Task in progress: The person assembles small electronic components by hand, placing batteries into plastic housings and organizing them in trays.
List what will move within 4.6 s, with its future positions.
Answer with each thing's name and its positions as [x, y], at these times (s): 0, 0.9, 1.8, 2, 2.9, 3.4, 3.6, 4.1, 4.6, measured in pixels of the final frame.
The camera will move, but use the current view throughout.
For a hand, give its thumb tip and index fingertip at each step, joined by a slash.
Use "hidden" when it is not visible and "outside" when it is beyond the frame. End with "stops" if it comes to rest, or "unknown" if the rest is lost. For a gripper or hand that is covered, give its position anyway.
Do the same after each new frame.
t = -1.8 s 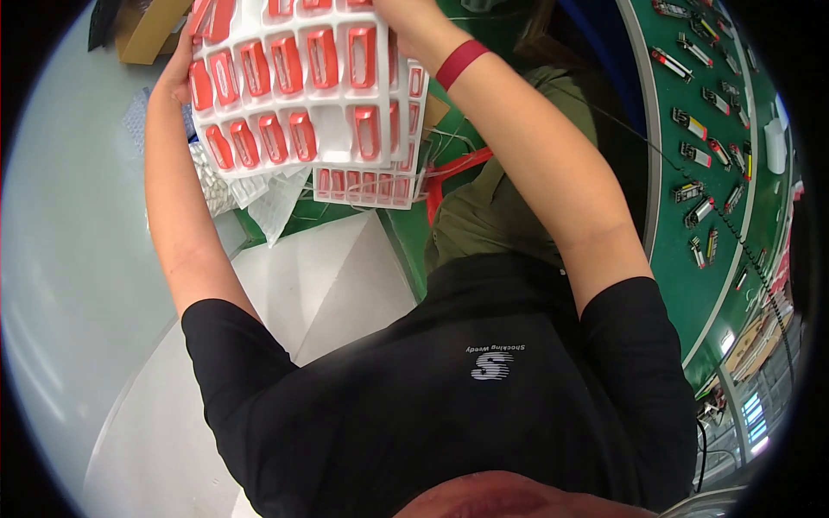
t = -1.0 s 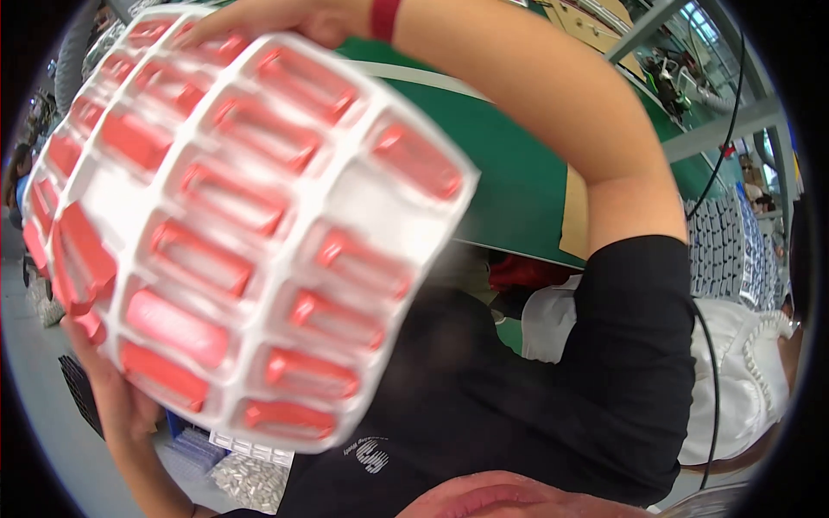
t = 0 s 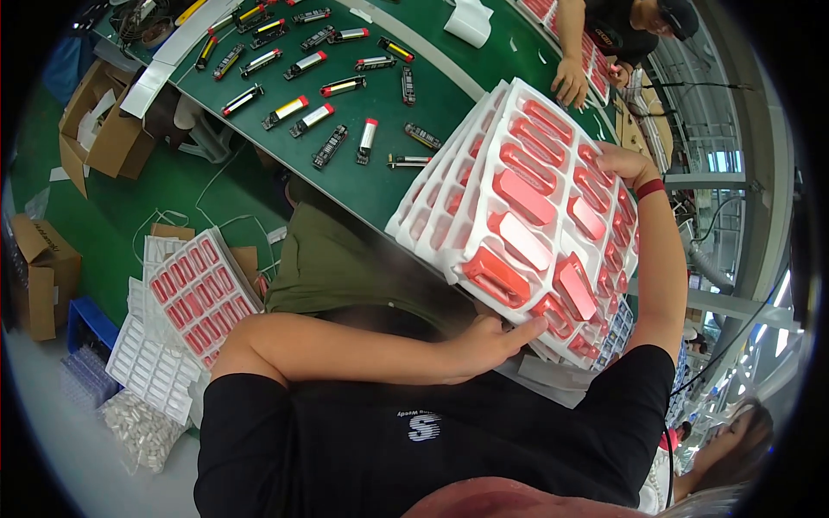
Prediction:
stack of white trays of red housings: [538, 220] [600, 208] [532, 232] [532, 232] [496, 237] [460, 246] [487, 240] [477, 236] [525, 230]
red plastic housing: hidden [262, 295] [249, 252] [219, 208] [539, 298] [548, 244] stops
silver battery module with red end: hidden hidden [438, 19] [438, 19] [438, 19] [438, 19] [438, 19] [438, 19] [480, 30]
red plastic housing: [547, 119] hidden [553, 99] [553, 99] [499, 94] [463, 104] [504, 98] [504, 98] [565, 91]
red plastic housing: [538, 142] hidden [537, 120] [537, 120] [466, 113] [430, 130] [462, 120] [461, 119] [522, 115]
left hand: [539, 322]/[537, 301] [272, 294]/[269, 287] [256, 252]/[248, 242] [259, 227]/[203, 215] [529, 312]/[544, 290] [532, 185]/[555, 170] [473, 108]/[452, 82] [466, 63]/[445, 67] [468, 32]/[471, 26]
right hand: [596, 158]/[568, 150] [643, 162]/[633, 159] [682, 167]/[676, 156] [685, 293]/[696, 256] [617, 295]/[621, 287] [615, 309]/[591, 282] [614, 320]/[592, 289] [620, 320]/[610, 294] [612, 121]/[610, 102]

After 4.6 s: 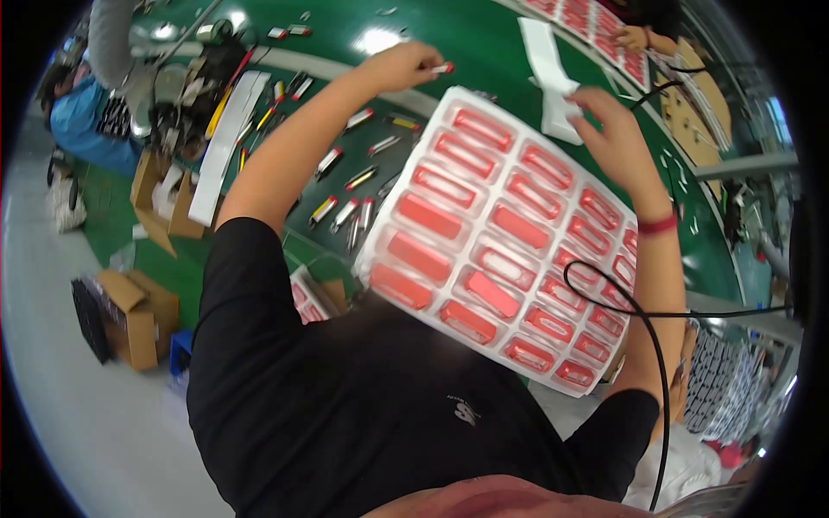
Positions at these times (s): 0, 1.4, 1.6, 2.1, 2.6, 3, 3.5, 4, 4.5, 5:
silver battery module with red end: [440, 69] [275, 184] hidden hidden hidden hidden hidden hidden hidden hidden
silver battery module with yellow tape: hidden [603, 127] [597, 137] [584, 139] [570, 123] [578, 120] [551, 142] [547, 161] [567, 165] [588, 131]
red plastic housing: [482, 128] [482, 128] [482, 128] [488, 128] [533, 92] [536, 205] [536, 205] [536, 205] [536, 205] [543, 140]
left hand: [429, 77]/[432, 67] [274, 194]/[264, 188] [258, 181]/[250, 174] [474, 132]/[476, 121] [523, 105]/[522, 75] [523, 141]/[536, 103] [518, 142]/[542, 122] [515, 165]/[529, 150] [524, 171]/[531, 162] [520, 139]/[548, 101]
right hand: [577, 120]/[571, 98] [603, 139]/[587, 112] [604, 155]/[597, 130] [611, 155]/[600, 134] [605, 142]/[596, 124] [605, 139]/[596, 125] [590, 150]/[577, 141] [578, 157]/[563, 151] [597, 164]/[585, 158] [616, 151]/[607, 137]

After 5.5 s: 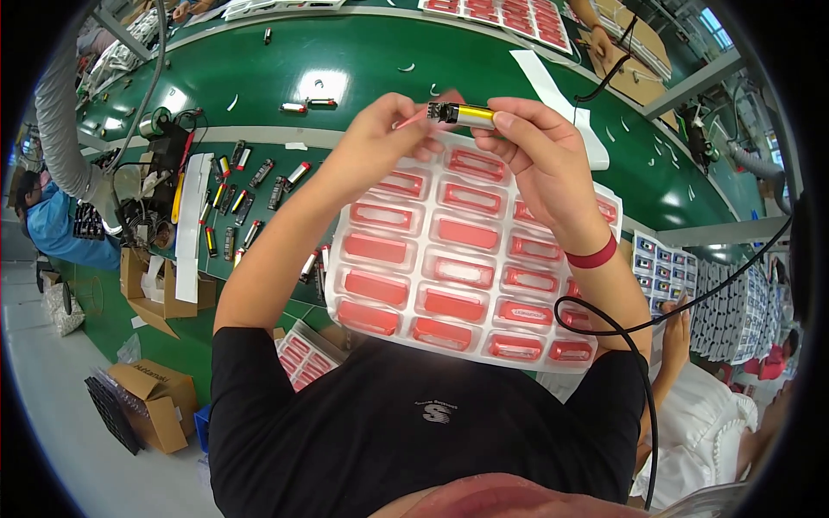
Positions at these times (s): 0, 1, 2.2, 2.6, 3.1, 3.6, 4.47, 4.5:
silver battery module with yellow tape: [462, 115] [454, 130] [401, 128] [421, 115] [400, 149] stops
red plastic housing: [433, 114] [455, 132] [401, 126] [421, 109] [400, 150] stops
silver battery module with red end: [320, 102] [320, 102] hidden hidden [388, 109] [423, 111] [428, 151] [431, 149]
left hand: [431, 123]/[429, 117] [451, 140]/[458, 119] [392, 129]/[407, 113] [399, 117]/[416, 90] [381, 110]/[387, 100] [399, 113]/[415, 105] [404, 159]/[415, 145] [399, 159]/[410, 145]
right hand: [509, 116]/[490, 98] [489, 133]/[495, 115] [419, 135]/[419, 124] [442, 114]/[436, 101] [428, 144]/[429, 137] [444, 104]/[438, 98] [447, 148]/[443, 133] [450, 146]/[446, 132]

